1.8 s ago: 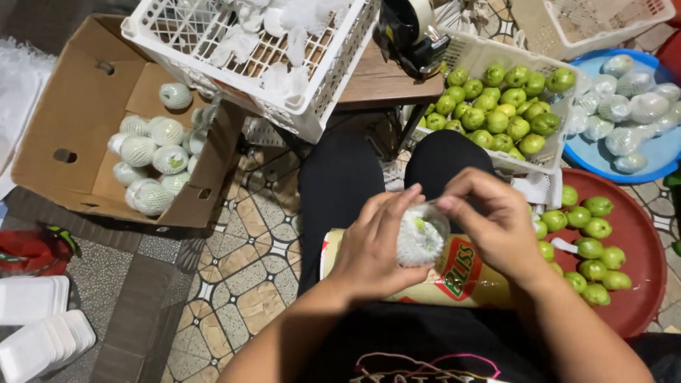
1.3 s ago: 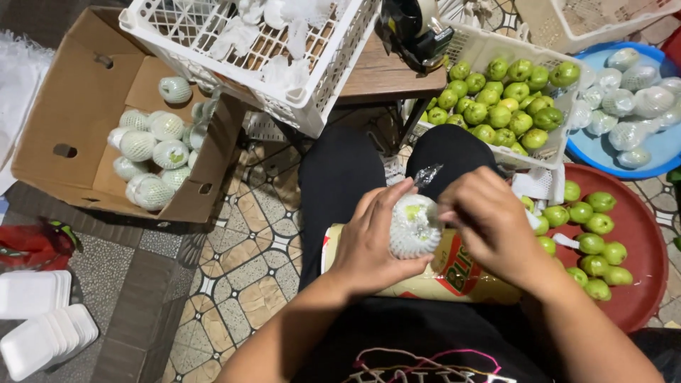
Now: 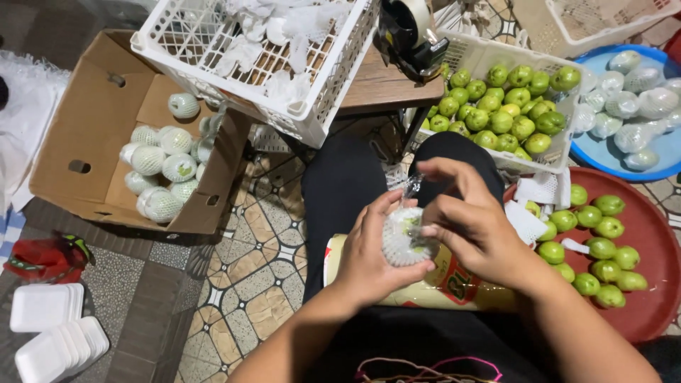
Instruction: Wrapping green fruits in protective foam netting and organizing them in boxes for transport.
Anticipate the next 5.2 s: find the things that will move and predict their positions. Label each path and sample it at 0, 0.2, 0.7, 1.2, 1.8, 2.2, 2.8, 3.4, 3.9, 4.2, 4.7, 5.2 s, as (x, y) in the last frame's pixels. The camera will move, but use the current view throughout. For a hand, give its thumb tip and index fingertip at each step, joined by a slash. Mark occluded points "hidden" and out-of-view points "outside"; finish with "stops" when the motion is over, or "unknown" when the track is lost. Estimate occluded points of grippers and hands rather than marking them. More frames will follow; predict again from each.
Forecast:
guava wrapped in foam net and film: (405, 236) (411, 241) (417, 268) (427, 247) (447, 218) (438, 237) (407, 218) (380, 191) (380, 187) (382, 186) (388, 179) (398, 172)
left hand: (430, 267)/(400, 194) (432, 267)/(403, 192) (412, 251)/(423, 224) (403, 224)/(389, 213) (419, 218)/(412, 216) (410, 208)/(423, 210) (382, 226)/(407, 174) (343, 183)/(405, 174) (345, 179)/(403, 170) (348, 176)/(405, 170) (354, 171)/(414, 171) (359, 169)/(418, 161)
right hand: (425, 227)/(426, 230) (412, 221)/(423, 229) (412, 238)/(404, 253) (440, 287)/(422, 205) (466, 215)/(446, 171) (447, 218)/(420, 201) (444, 209)/(399, 179) (424, 28)/(427, 39) (444, 49)/(452, 60) (443, 60)/(441, 70) (449, 55)/(456, 58) (451, 65)/(453, 64)

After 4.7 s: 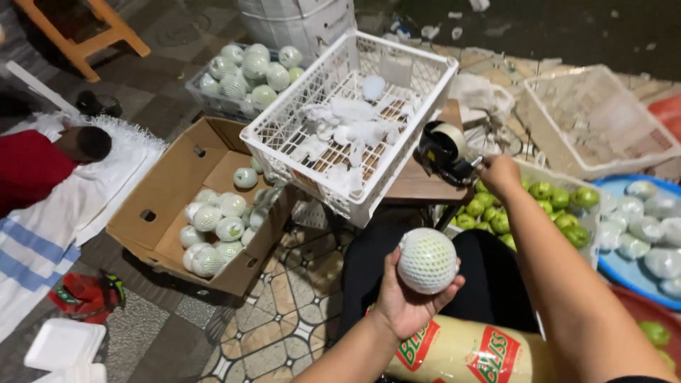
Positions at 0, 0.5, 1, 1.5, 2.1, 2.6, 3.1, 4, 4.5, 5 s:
guava wrapped in foam net and film: (427, 261) (438, 255) (451, 249) (446, 259) (437, 253) (346, 227) (235, 230) stops
white foam net sleeve: hidden hidden hidden hidden hidden hidden hidden (398, 87) (510, 250) (519, 247)
Bliss cling film roll: (463, 352) (463, 352) (463, 352) (463, 352) (463, 352) (463, 352) (451, 342) (482, 338) stops
piece of clear tape: hidden (475, 175) (503, 186) (449, 249) hidden hidden hidden hidden hidden hidden
left hand: (399, 249)/(450, 256) (404, 247)/(454, 248) (421, 242)/(450, 242) (435, 261)/(421, 238) (445, 261)/(417, 233) (318, 228)/(313, 219) (191, 208)/(177, 219) (381, 102)/(371, 91) (481, 249)/(484, 225) (515, 256)/(516, 239)
right hand: (478, 167)/(483, 170) (479, 175)/(481, 174) (508, 191)/(505, 191) (453, 257)/(438, 236) (445, 267)/(434, 243) (480, 287)/(474, 246) (518, 330)/(500, 325) (514, 299)/(502, 289) (547, 250)/(540, 240) (546, 270)/(559, 251)

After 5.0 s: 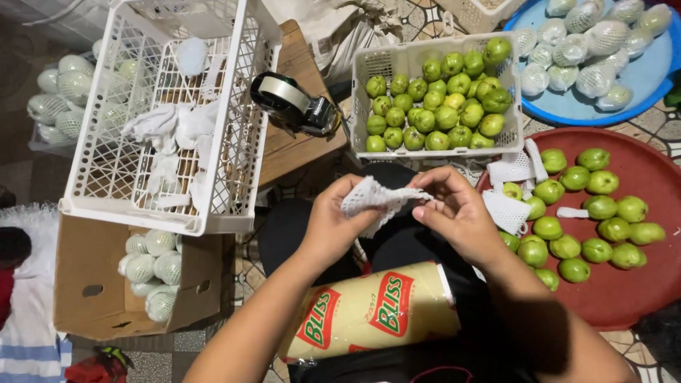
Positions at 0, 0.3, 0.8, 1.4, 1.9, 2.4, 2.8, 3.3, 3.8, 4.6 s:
white foam net sleeve: (379, 200) (386, 215) (409, 230) (378, 217) (384, 222) (401, 231) (405, 231) (406, 236) (389, 231) (365, 224)
small blue-handled knife: hidden hidden hidden (477, 288) (589, 237) (472, 224) (435, 236) (422, 220) (432, 212) (528, 302)
left hand: (379, 212)/(373, 192) (367, 214)/(375, 218) (411, 256)/(406, 240) (384, 218)/(377, 215) (390, 223)/(384, 229) (408, 231)/(409, 227) (407, 229)/(414, 219) (407, 235)/(405, 232) (427, 240)/(432, 232) (362, 189)/(368, 193)
right hand: (414, 212)/(421, 184) (438, 212)/(440, 182) (447, 222)/(440, 195) (467, 292)/(456, 269) (576, 265)/(571, 251) (459, 245)/(444, 237) (454, 244)/(430, 211) (444, 237)/(426, 211) (445, 225)/(432, 207) (545, 312)/(536, 308)

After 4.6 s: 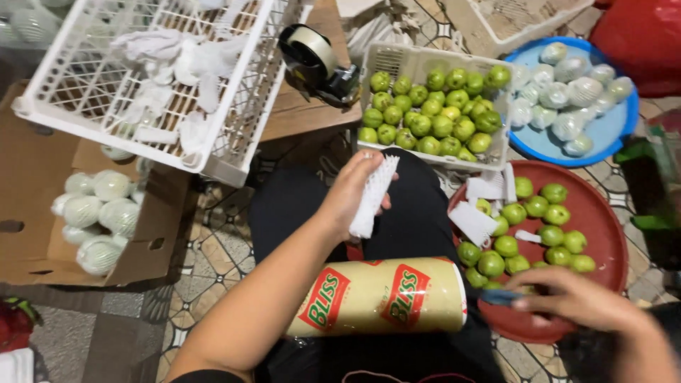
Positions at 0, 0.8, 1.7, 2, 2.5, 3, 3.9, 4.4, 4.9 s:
green guava: (455, 79) (455, 79) (455, 79) (455, 79) (455, 79) (438, 80) (450, 79) (458, 130) (447, 156)
white foam net sleeve: (373, 195) (379, 215) (468, 169) (462, 136) (440, 132) (433, 131) (432, 163) (463, 174) (446, 241)
left hand: (380, 159)/(382, 165) (398, 182)/(394, 188) (462, 148)/(456, 151) (460, 138)/(450, 145) (430, 130)/(423, 144) (424, 128)/(422, 144) (424, 163)/(421, 174) (452, 152)/(453, 177) (442, 220)/(434, 221)
right hand: (515, 305)/(505, 302) (475, 253)/(466, 246) (473, 146)/(472, 150) (462, 110)/(461, 119) (455, 96)/(462, 79) (430, 90)/(442, 75) (445, 81)/(460, 82) (483, 126)/(452, 121) (454, 194)/(427, 189)

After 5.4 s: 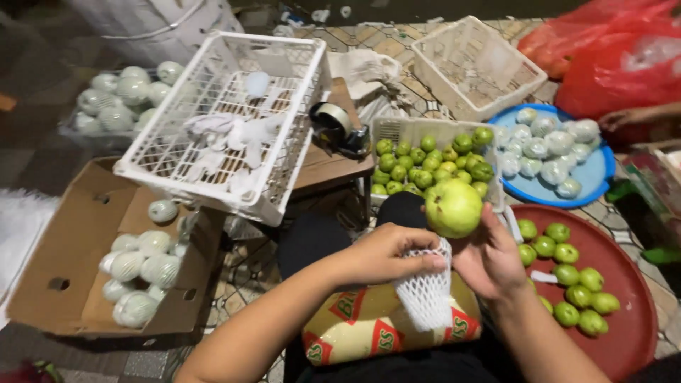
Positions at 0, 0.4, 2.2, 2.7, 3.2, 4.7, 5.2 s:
green guava: (452, 207) (422, 226) (447, 266) (448, 268) (442, 249) (386, 255) (410, 257)
white foam net sleeve: (426, 287) (409, 293) (440, 270) (442, 272) (437, 252) (387, 271) (410, 265)
right hand: (490, 203)/(448, 189) (441, 226)/(418, 211) (473, 268)/(434, 224) (473, 272)/(437, 229) (468, 247)/(437, 211) (415, 318)/(409, 209) (415, 301)/(428, 218)

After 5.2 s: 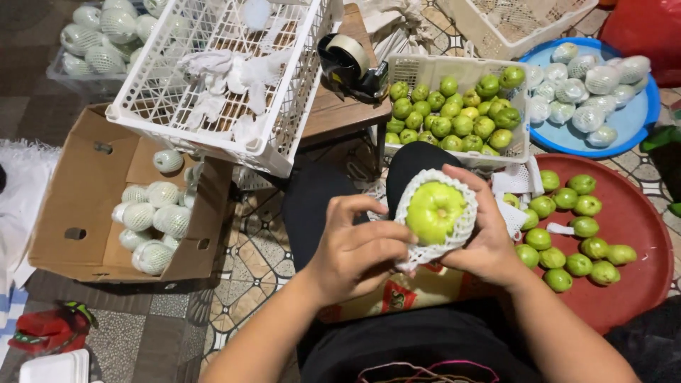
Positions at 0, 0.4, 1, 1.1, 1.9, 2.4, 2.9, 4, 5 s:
green guava: (436, 213) (434, 217) (425, 220) (426, 218) (420, 229) (418, 238) (435, 219) (405, 211) (478, 206)
white foam net sleeve: (436, 221) (432, 225) (424, 224) (424, 223) (420, 234) (418, 241) (426, 220) (408, 212) (479, 207)
left hand: (411, 267)/(409, 256) (391, 223)/(371, 191) (385, 192)/(396, 182) (379, 189)/(391, 183) (386, 213)/(397, 186) (401, 207)/(408, 197) (392, 223)/(408, 201) (383, 190)/(399, 183) (456, 290)/(455, 249)
right hand: (438, 259)/(457, 168) (437, 262)/(458, 171) (428, 261)/(440, 179) (430, 262)/(441, 178) (433, 278)/(428, 186) (432, 279)/(419, 200) (435, 261)/(423, 190) (424, 248)/(411, 178) (507, 197)/(469, 186)

